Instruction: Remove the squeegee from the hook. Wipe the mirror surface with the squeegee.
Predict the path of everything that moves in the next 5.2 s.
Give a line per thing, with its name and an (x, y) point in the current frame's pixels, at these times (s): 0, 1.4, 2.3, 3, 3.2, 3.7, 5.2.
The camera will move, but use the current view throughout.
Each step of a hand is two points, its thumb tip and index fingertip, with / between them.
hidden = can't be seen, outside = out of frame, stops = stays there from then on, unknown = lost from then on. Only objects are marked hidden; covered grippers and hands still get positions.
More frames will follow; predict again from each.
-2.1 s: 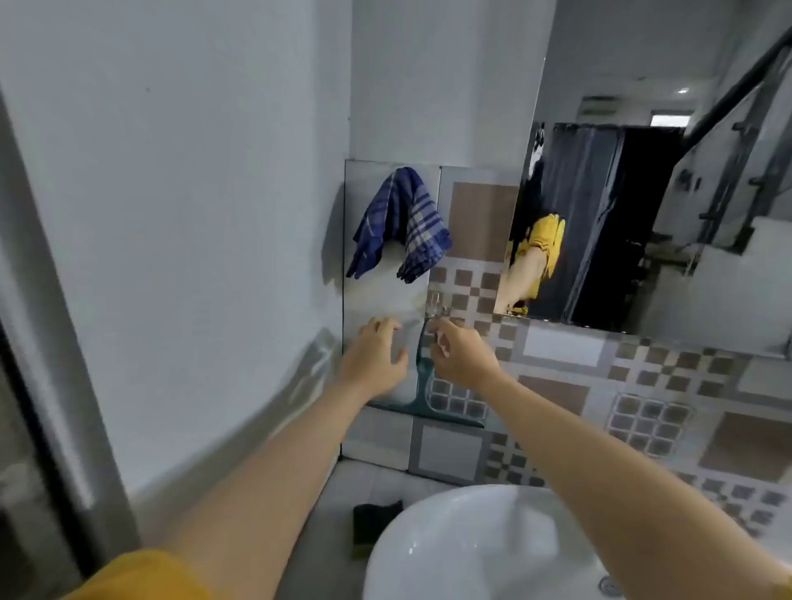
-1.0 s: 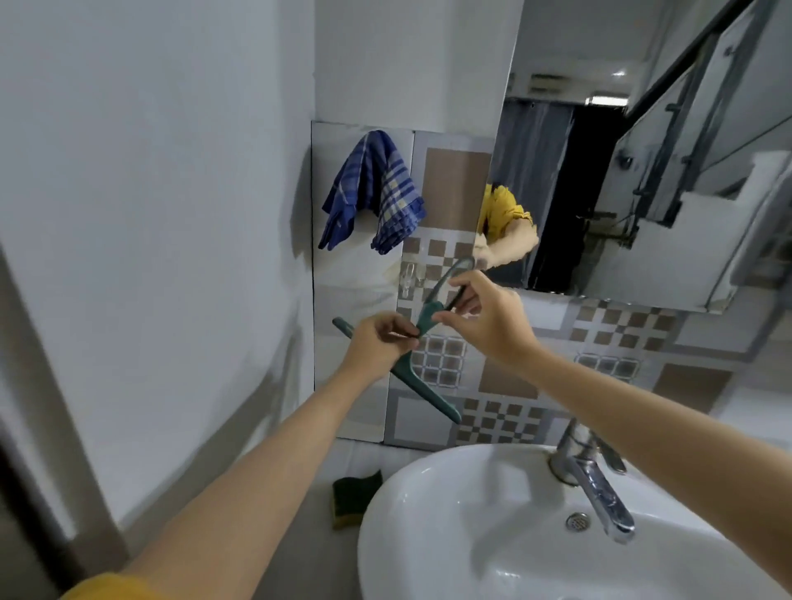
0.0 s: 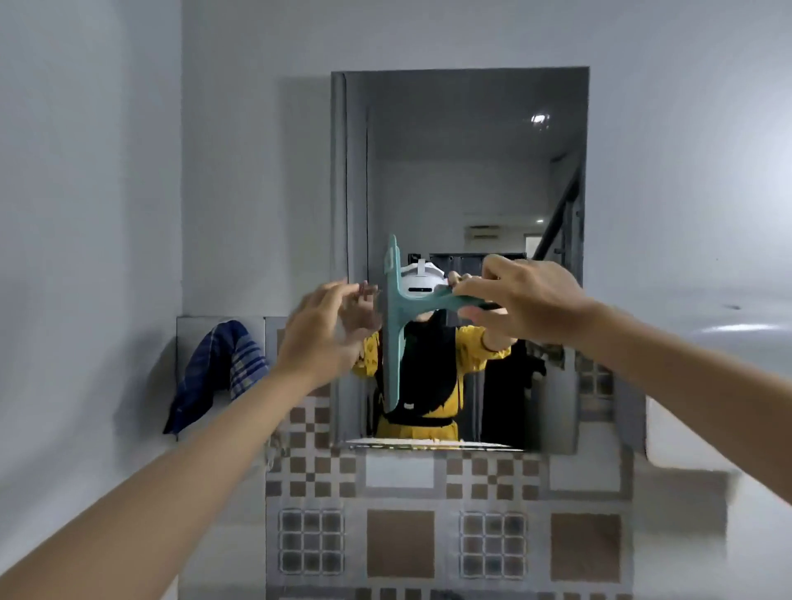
teal squeegee: (413, 306) (373, 132) (523, 141) (526, 164) (525, 170) (500, 197) (363, 250)
left hand: (366, 330)/(357, 287) (334, 305)/(329, 245) (330, 309)/(329, 246) (333, 306)/(328, 248) (332, 306)/(328, 247) (332, 306)/(326, 247) (341, 347)/(328, 288)
right hand: (463, 315)/(462, 295) (407, 119)/(404, 112) (566, 149)/(568, 143) (559, 192)/(565, 190) (552, 200)/(561, 197) (494, 214)/(502, 215) (375, 287)/(387, 276)

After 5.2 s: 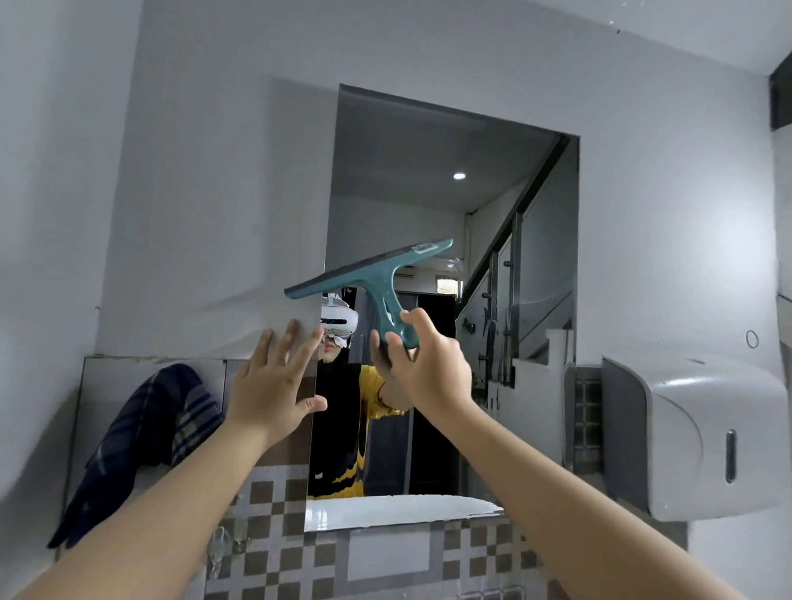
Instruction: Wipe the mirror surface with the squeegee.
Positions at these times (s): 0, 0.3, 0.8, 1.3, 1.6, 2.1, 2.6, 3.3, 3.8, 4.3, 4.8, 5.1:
teal squeegee: (381, 285) (407, 288) (436, 293) (549, 322) (561, 345) (538, 359) (464, 365) (385, 378) (403, 369) (439, 384) (541, 435) (539, 445)
left hand: (329, 400)/(317, 326) (330, 404)/(315, 326) (330, 405)/(317, 325) (327, 403)/(315, 326) (327, 406)/(314, 326) (324, 404)/(310, 327) (325, 420)/(317, 347) (313, 487)/(310, 412) (316, 504)/(309, 422) stops
right hand: (390, 329)/(400, 316) (438, 332)/(442, 312) (473, 339)/(476, 318) (581, 370)/(587, 358) (577, 394)/(584, 387) (536, 391)/(547, 395) (453, 382)/(462, 393) (375, 431)/(389, 426) (420, 433)/(431, 413) (470, 450)/(477, 424) (580, 505)/(587, 480) (565, 514)/(575, 497)

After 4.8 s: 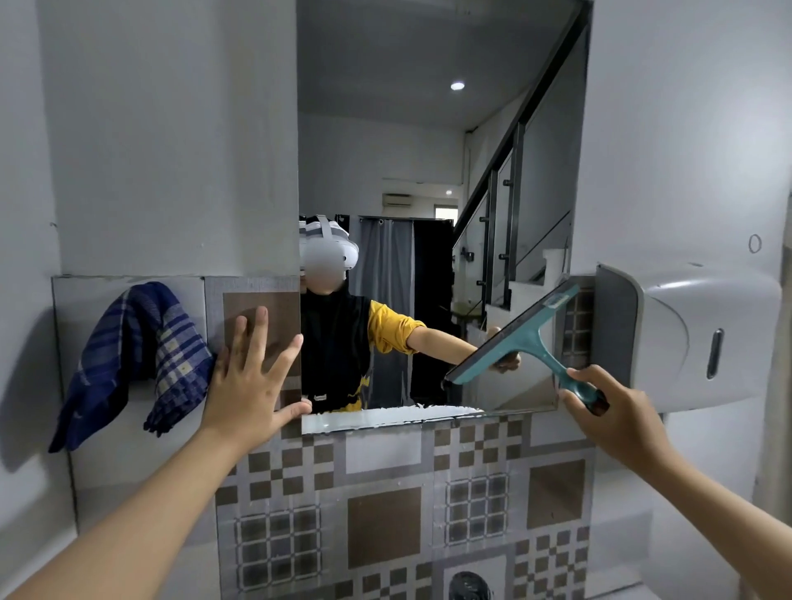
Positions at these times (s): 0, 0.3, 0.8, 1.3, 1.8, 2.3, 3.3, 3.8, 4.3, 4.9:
teal squeegee: (530, 341) (527, 350) (520, 367) (512, 380) (512, 396) (510, 406) (418, 409) (368, 423) (371, 451) (369, 345)
left hand: (311, 408)/(296, 336) (310, 409)/(296, 336) (310, 409)/(296, 337) (310, 410)/(298, 338) (309, 411)/(297, 338) (310, 409)/(298, 336) (286, 438)/(291, 352) (271, 453)/(273, 371) (261, 453)/(272, 372) (281, 465)/(280, 380)
right hand: (564, 402)/(572, 380) (549, 410)/(559, 395) (524, 416)/(535, 416) (511, 421)/(521, 424) (514, 441)/(524, 443) (511, 449)/(520, 453) (393, 436)/(403, 444) (341, 475)/(354, 478) (361, 518)/(372, 521) (362, 398)/(377, 396)

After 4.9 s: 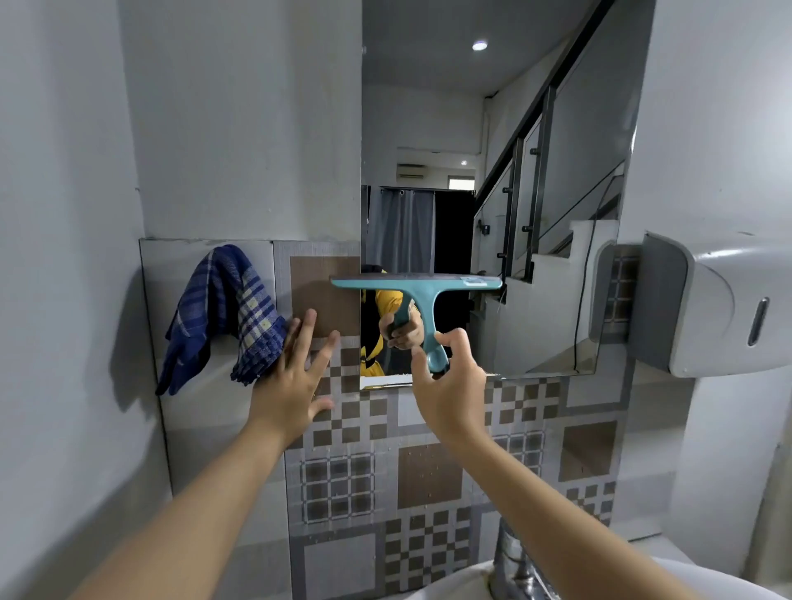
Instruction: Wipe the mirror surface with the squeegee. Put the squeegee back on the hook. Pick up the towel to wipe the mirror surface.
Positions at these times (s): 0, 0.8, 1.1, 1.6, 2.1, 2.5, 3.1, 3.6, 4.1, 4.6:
teal squeegee: (424, 299) (419, 370) (422, 385) (421, 417) (370, 450) (340, 445) (290, 483) (290, 508) (296, 489) (296, 489)
left hand: (335, 410)/(334, 333) (326, 400)/(326, 324) (320, 399)/(326, 324) (328, 400)/(327, 324) (392, 454)/(403, 446) (344, 465)/(358, 455) (287, 497)/(283, 458) (284, 509)/(278, 473) (266, 452)/(250, 430) (205, 319)/(206, 290)
right hand: (419, 348)/(432, 346) (412, 430)/(421, 422) (416, 445)/(427, 441) (419, 473)/(431, 471) (416, 495)/(406, 468) (395, 435)/(395, 400) (296, 430)/(300, 368) (286, 445)/(288, 386) (289, 389)/(291, 366) (235, 297)/(232, 267)

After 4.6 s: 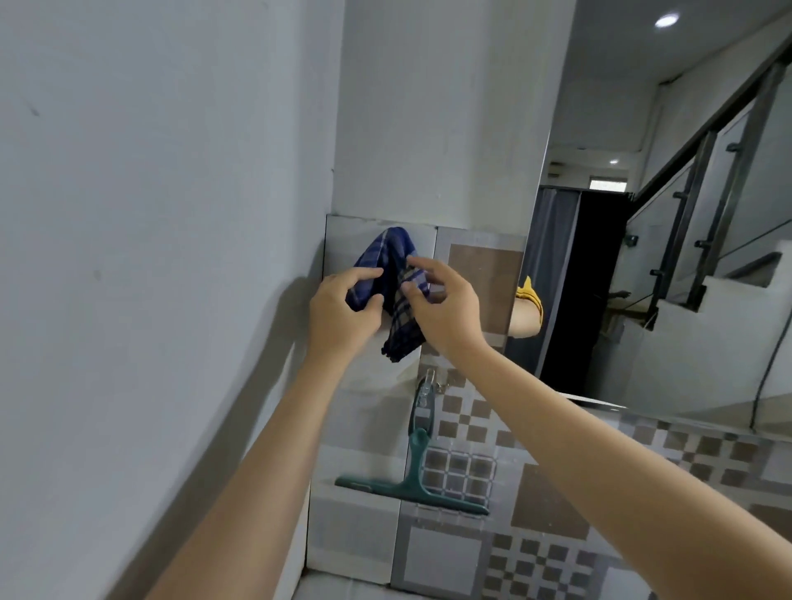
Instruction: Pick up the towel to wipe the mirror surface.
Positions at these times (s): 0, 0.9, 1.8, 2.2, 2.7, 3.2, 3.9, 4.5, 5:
blue plaid towel: (391, 285) (489, 339) (772, 393) outside outside outside outside outside (762, 179)
left hand: (378, 297)/(383, 271) (440, 278)/(473, 239) (741, 297)/(733, 261) outside outside outside outside outside (728, 107)/(713, 115)
right hand: (406, 281)/(408, 253) (514, 267)/(525, 226) outside outside outside outside outside outside outside

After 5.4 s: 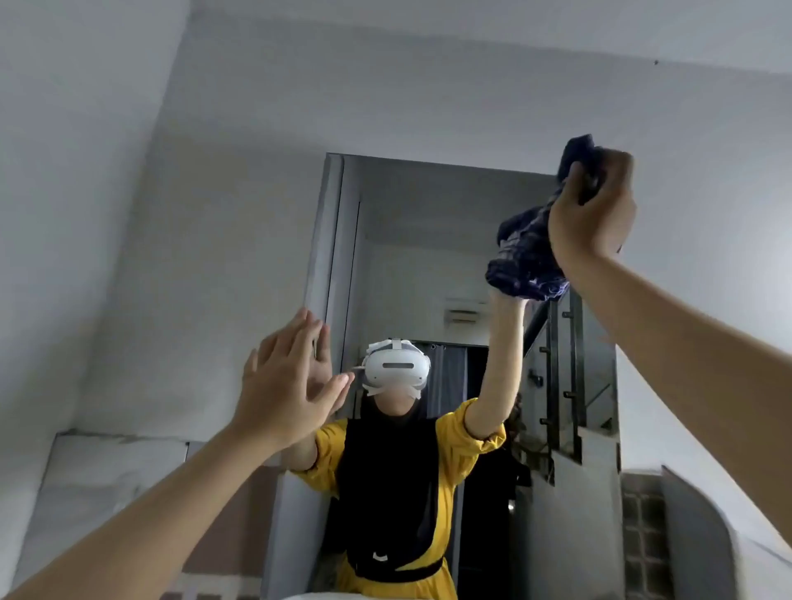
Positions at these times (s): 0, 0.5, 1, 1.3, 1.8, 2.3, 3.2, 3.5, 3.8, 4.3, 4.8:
blue plaid towel: (557, 216) (479, 204) (326, 212) (404, 214) (583, 237) (509, 298) (394, 314) (522, 326) (606, 353) (502, 400) (365, 380)
left hand: (349, 375)/(321, 324) (318, 466)/(309, 331) (312, 462)/(310, 331) (314, 470)/(308, 333) (317, 468)/(308, 330) (321, 459)/(301, 350) (295, 505)/(285, 399) (292, 498)/(285, 410) (291, 495)/(280, 413) (295, 498)/(282, 425) (274, 574)/(277, 460)
right hand: (585, 168)/(591, 158) (435, 200)/(436, 178) (295, 233)/(284, 213) (381, 238)/(367, 211) (544, 229)/(556, 200) (465, 284)/(487, 255) (369, 353)/(357, 318) (483, 350)/(480, 312) (555, 352)/(574, 319) (452, 384)/(480, 353) (318, 396)/(327, 353)

